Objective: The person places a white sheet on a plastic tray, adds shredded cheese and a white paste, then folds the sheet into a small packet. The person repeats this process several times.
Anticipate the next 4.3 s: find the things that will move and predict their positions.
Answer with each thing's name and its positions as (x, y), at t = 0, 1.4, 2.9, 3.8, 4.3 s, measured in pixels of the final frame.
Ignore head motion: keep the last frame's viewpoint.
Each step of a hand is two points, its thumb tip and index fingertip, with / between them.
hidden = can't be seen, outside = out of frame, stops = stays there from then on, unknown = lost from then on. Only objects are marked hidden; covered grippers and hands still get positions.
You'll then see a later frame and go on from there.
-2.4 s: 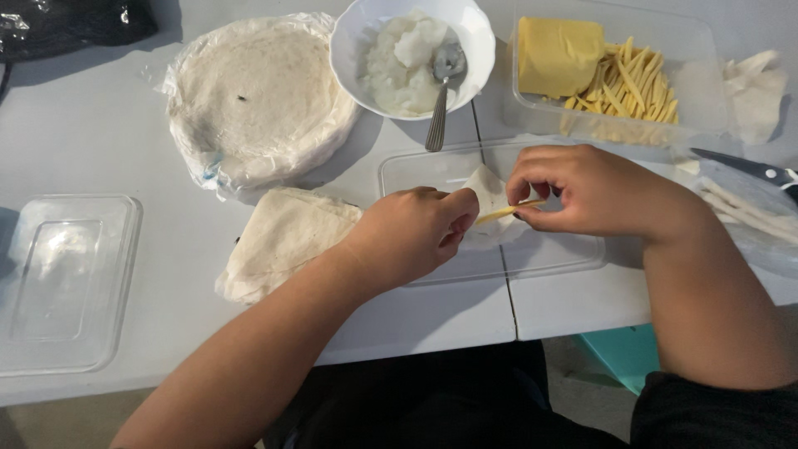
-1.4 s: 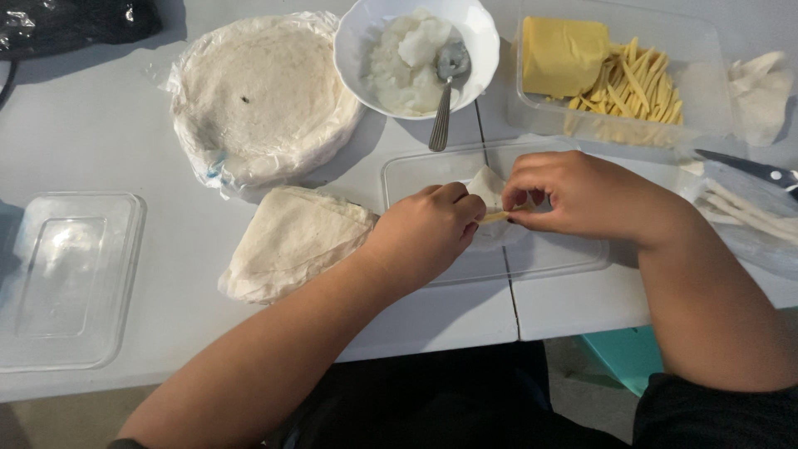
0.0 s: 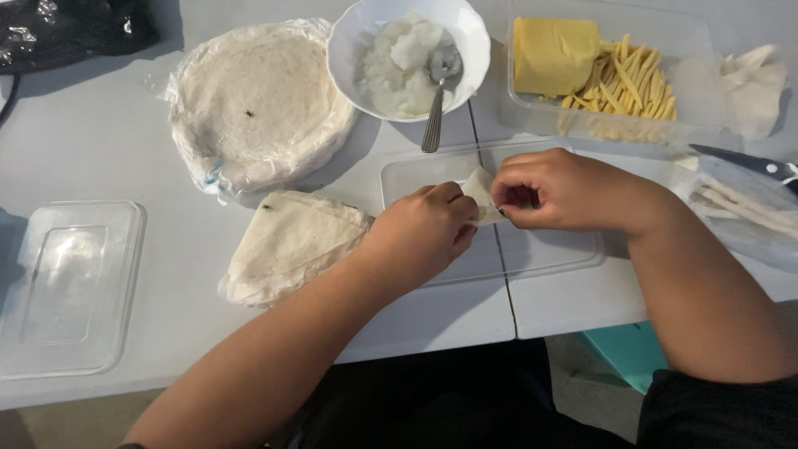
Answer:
left hand: (471, 231)/(465, 222) (462, 207)/(469, 184) (473, 226)/(470, 217) (457, 219)/(463, 214) (470, 217)/(473, 202)
right hand: (506, 218)/(506, 208) (504, 213)/(487, 196) (498, 221)/(498, 214) (500, 216)/(496, 209) (506, 218)/(508, 202)

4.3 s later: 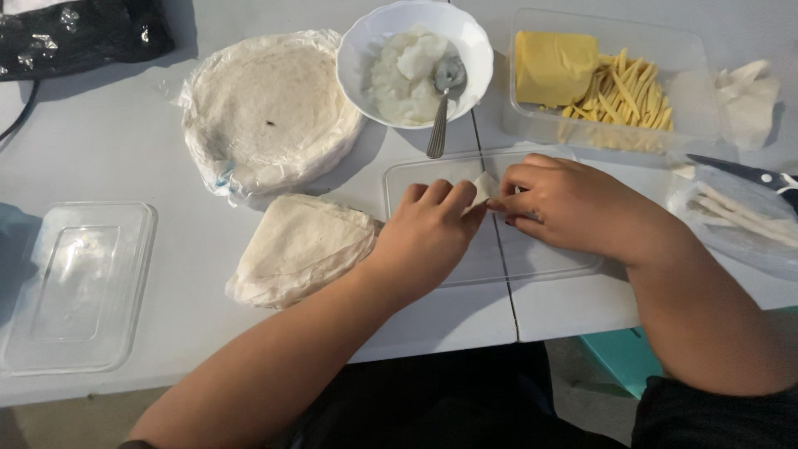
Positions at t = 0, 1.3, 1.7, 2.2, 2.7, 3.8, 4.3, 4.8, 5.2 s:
left hand: (473, 224)/(477, 209) (461, 238)/(476, 204) (461, 236)/(484, 198) (463, 245)/(479, 198) stops
right hand: (509, 225)/(510, 209) (483, 124)/(458, 81) (491, 106)/(478, 72) (506, 193)/(482, 157) (551, 198)/(512, 173) (566, 188)/(502, 156) (558, 208)/(489, 170) (559, 210)/(499, 153) (551, 207)/(485, 166)

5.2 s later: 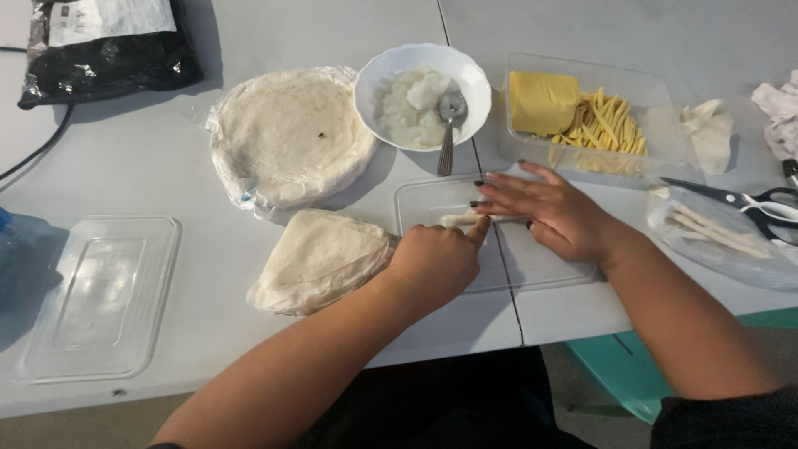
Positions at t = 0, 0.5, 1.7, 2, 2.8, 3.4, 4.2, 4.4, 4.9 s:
thin white wrapper sheet: (481, 217) (480, 222) (478, 207) (477, 203) (487, 208) (491, 205) (491, 204) (492, 200) (486, 195)
left hand: (462, 259)/(480, 216) (462, 265)/(464, 251) (491, 249)/(499, 219) (454, 245)/(469, 209) (466, 254)/(483, 210) (469, 255)/(484, 208) (476, 248)/(487, 205) (475, 246)/(486, 204) (476, 246)/(483, 193)
right hand: (543, 226)/(484, 188) (541, 212)/(497, 188) (494, 203)/(455, 171) (540, 190)/(501, 148) (547, 207)/(497, 183) (550, 206)/(501, 169) (525, 214)/(512, 201) (512, 222)/(505, 212) (514, 218)/(499, 198)

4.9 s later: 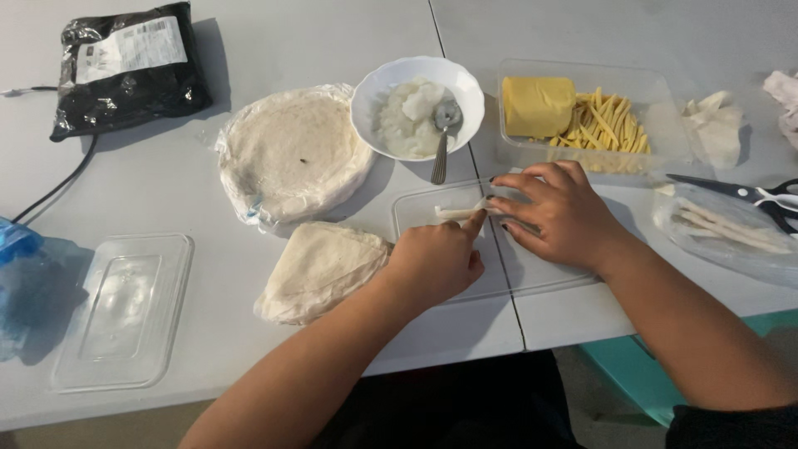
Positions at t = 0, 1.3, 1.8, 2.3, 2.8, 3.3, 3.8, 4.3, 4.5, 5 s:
thin white wrapper sheet: (480, 210) (476, 191) (490, 192) (755, 217) hidden hidden hidden hidden hidden hidden
thin white wrapper sheet: hidden hidden hidden hidden hidden (311, 266) (306, 274) (340, 226) (415, 240) (513, 226)
left hand: (472, 260)/(477, 207) (479, 249)/(482, 178) (500, 313)/(547, 292) (501, 319)/(550, 300) (502, 369)/(548, 349) (505, 445)/(540, 428) (511, 367)/(526, 323) (320, 233)/(320, 219) (378, 239)/(387, 223) (484, 235)/(492, 222)
right hand: (509, 230)/(493, 211) (504, 211)/(492, 193) (501, 198)/(500, 184) (754, 223)/(766, 209) (623, 175)/(612, 155) (351, 285)/(331, 264) (341, 271)/(331, 267) (361, 221)/(343, 206) (442, 217)/(417, 204) (535, 232)/(527, 219)

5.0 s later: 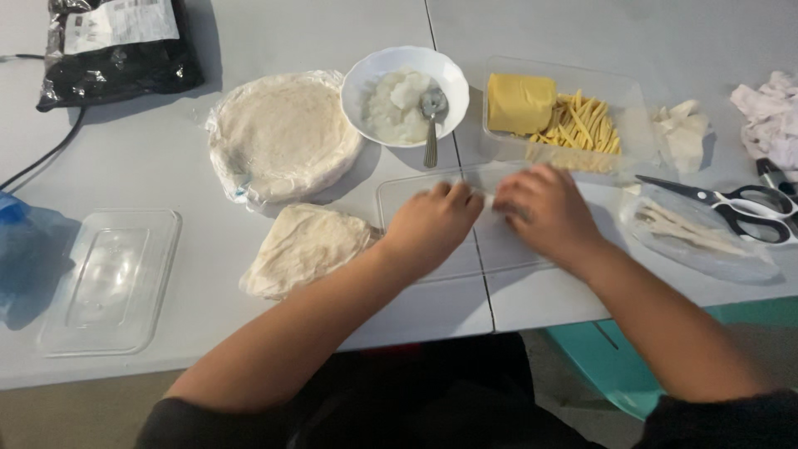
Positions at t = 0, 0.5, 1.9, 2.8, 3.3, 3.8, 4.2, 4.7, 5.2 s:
thin white wrapper sheet: (487, 210) (480, 220) (462, 216) (466, 219) (465, 207) stops
left hand: (460, 218)/(467, 205) (465, 255)/(463, 222) (434, 237)/(445, 213) (464, 253)/(462, 228) (462, 225)/(461, 221) (456, 230)/(454, 220) (456, 231)/(454, 218) (457, 229)/(454, 216) (448, 232)/(458, 227)
right hand: (508, 216)/(501, 203) (617, 81)/(611, 71) (486, 228)/(485, 222) (489, 240)/(481, 222) (482, 230)/(481, 214) (482, 222)/(481, 218) (484, 217)/(475, 206) (477, 231)/(477, 223) (478, 228)/(475, 223)

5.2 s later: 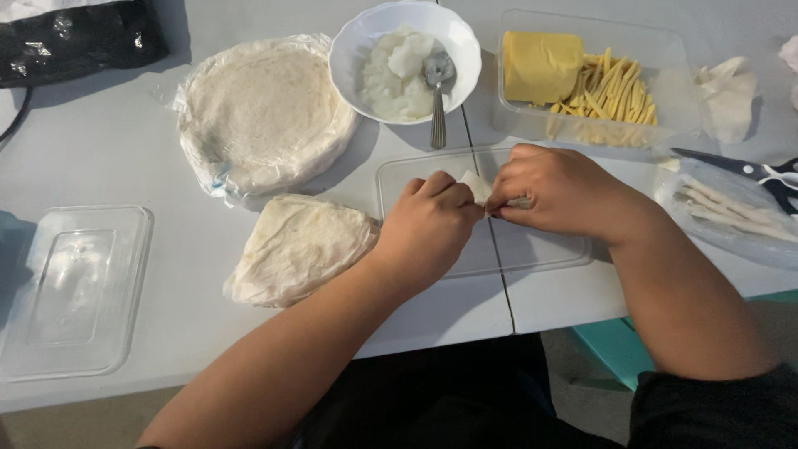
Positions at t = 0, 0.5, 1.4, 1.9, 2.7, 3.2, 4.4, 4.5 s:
thin white wrapper sheet: (478, 193) (478, 194) (475, 195) (466, 187) (470, 179) (480, 182) stops
left hand: (463, 223)/(476, 217) (462, 226)/(472, 218) (467, 224)/(477, 210) (453, 232)/(459, 204) (451, 230)/(469, 186) (454, 233)/(473, 185) (466, 227)/(480, 187) (466, 226)/(481, 186)

